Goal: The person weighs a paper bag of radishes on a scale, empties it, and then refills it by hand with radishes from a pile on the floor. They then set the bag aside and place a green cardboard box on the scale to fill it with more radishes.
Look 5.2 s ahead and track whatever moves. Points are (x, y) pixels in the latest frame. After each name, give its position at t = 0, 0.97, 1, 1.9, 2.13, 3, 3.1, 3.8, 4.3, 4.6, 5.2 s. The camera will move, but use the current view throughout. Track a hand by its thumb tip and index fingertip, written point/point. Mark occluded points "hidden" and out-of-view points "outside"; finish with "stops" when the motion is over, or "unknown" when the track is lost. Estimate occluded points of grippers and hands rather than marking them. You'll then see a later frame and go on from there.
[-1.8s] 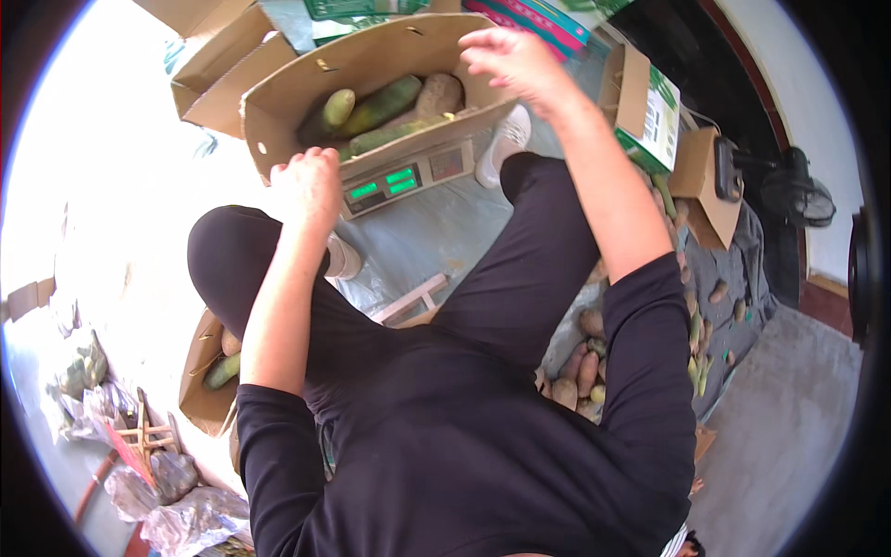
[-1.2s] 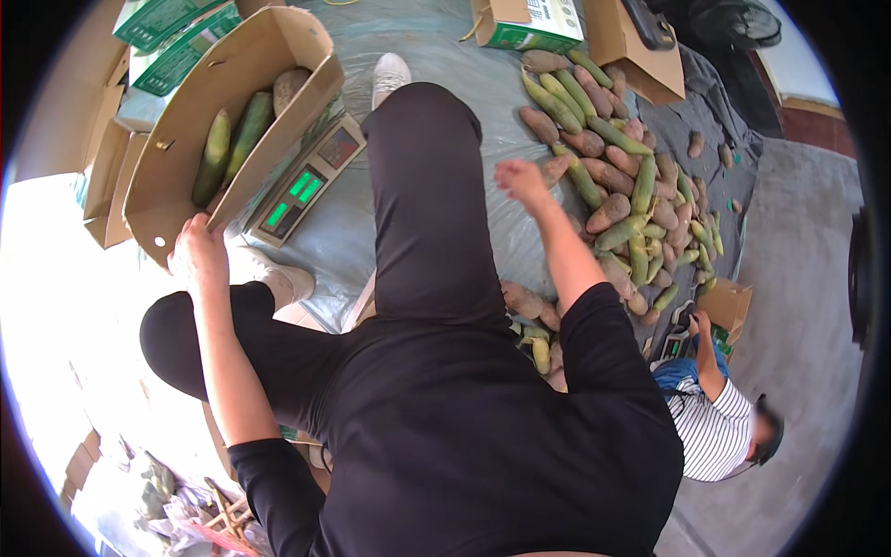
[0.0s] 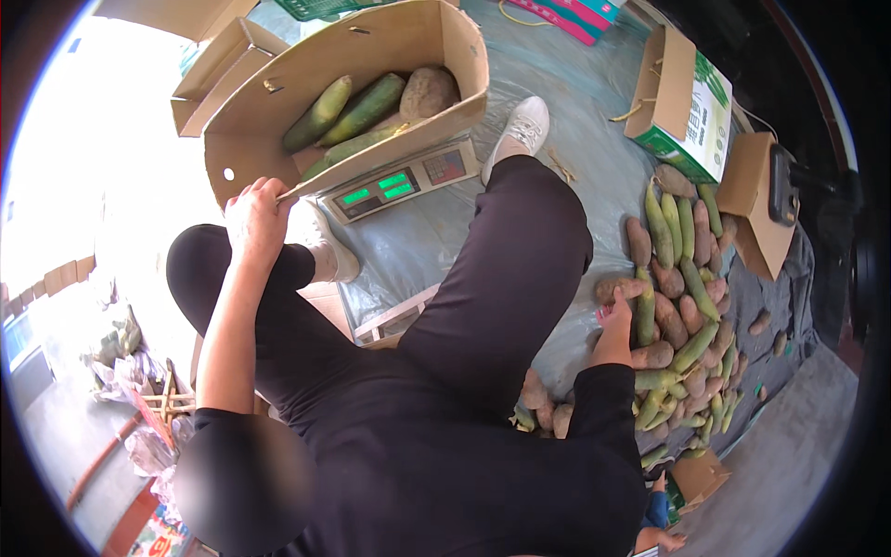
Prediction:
large reddish-brown radish: (617, 290) (628, 198) (632, 190) (309, 137) stops
green radish: (657, 379) (657, 379) (657, 379) (657, 379) (657, 379) (657, 379) (657, 379) (657, 379) (653, 379) (642, 368) (642, 229)
left hand: (290, 198)/(284, 196) (302, 197)/(296, 194) (303, 197)/(297, 193) (308, 196)/(301, 192) (302, 195)/(299, 192) (290, 195)/(286, 156) (273, 194)/(266, 154) (218, 190)/(205, 161) (228, 189)/(212, 163) (231, 188)/(214, 163) (239, 189)/(225, 168)
right hand: (616, 286)/(616, 295) (632, 229)/(642, 210) (638, 221)/(649, 197) (297, 143)/(321, 108) (312, 126)/(327, 100) (561, 316)/(560, 311) (569, 325)/(570, 319) (645, 363)/(643, 368) (645, 364)/(643, 368) (637, 354)/(630, 358) (619, 269)/(632, 249)

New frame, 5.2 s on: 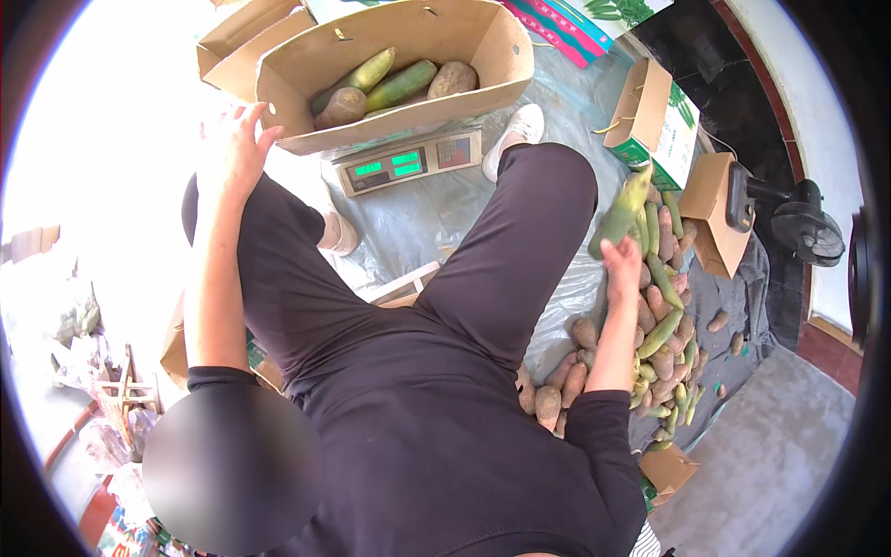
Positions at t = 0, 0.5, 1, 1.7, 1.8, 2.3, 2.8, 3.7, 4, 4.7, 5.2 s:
green radish: (621, 212) (545, 39) (443, 73) stops
left hand: (274, 129)/(262, 106) (275, 126)/(262, 106) (275, 124)/(260, 104) (270, 128)/(258, 107) (270, 124)/(257, 104) (249, 125)/(239, 105) (255, 121)/(245, 102) (251, 118)/(241, 100) (242, 120)/(232, 101) (250, 126)/(242, 106) (249, 101)/(232, 94)
right hand: (603, 243)/(612, 229) (562, 91)/(577, 47) (587, 125)/(596, 105) (518, 292)/(512, 293) (517, 290)/(509, 292) (502, 295)/(505, 291) (534, 354)/(536, 355) (525, 377)/(535, 373) (533, 381)/(542, 378) (562, 334)/(568, 331) (599, 188)/(600, 179)

